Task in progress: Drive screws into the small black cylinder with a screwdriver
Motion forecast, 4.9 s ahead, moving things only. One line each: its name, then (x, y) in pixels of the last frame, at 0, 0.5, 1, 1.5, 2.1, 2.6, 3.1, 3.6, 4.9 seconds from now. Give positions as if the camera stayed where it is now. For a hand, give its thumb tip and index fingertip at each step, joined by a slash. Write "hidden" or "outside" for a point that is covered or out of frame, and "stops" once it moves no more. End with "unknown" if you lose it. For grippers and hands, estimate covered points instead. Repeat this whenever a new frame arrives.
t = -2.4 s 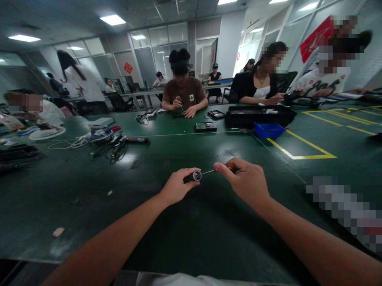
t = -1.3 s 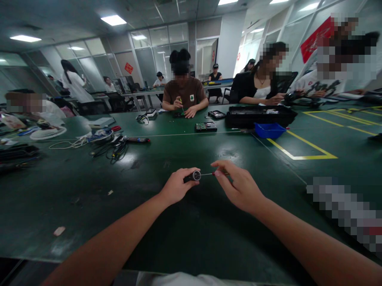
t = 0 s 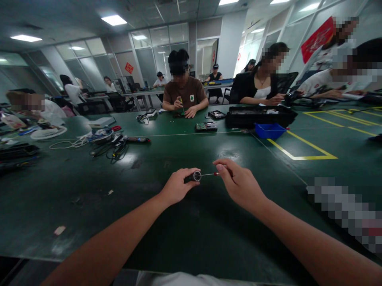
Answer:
right hand: (218, 167)/(213, 164) (225, 157)/(221, 162) (220, 165)/(218, 167) (218, 169)/(216, 169) (217, 168)/(215, 167) (213, 174)/(210, 170) (213, 170)/(209, 169) (216, 168)/(211, 168) (223, 161)/(219, 165)

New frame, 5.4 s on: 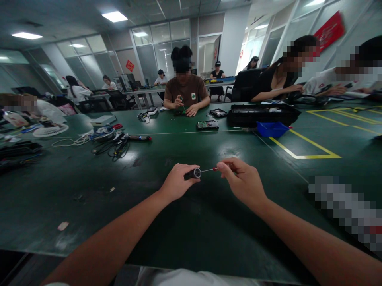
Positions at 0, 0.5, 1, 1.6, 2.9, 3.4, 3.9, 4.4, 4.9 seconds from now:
right hand: (218, 163)/(217, 168) (218, 168)/(213, 168) (218, 170)/(211, 159) (217, 166)/(213, 161) (220, 164)/(215, 161) (227, 153)/(222, 161) (222, 162)/(220, 163) (221, 163)/(218, 164) (219, 166)/(216, 166)

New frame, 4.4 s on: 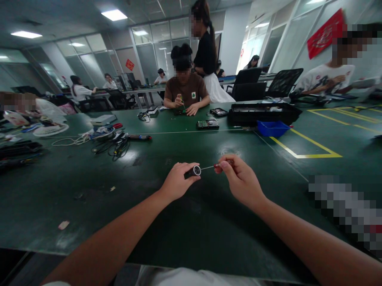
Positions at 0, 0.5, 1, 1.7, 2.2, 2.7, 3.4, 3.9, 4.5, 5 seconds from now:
left hand: (199, 177)/(200, 165) (198, 178)/(201, 167) (201, 181)/(203, 171) (200, 178)/(204, 167) (201, 179)/(202, 168) (201, 180)/(203, 169) (198, 175)/(200, 164) (200, 179)/(202, 169) (200, 178)/(201, 172) (201, 179)/(203, 173)
right hand: (222, 162)/(218, 163) (220, 165)/(216, 166) (217, 169)/(213, 161) (226, 153)/(222, 161) (223, 159)/(222, 165) (223, 161)/(219, 160) (229, 152)/(227, 158) (222, 158)/(220, 162) (220, 164)/(219, 166) (219, 164)/(218, 166)

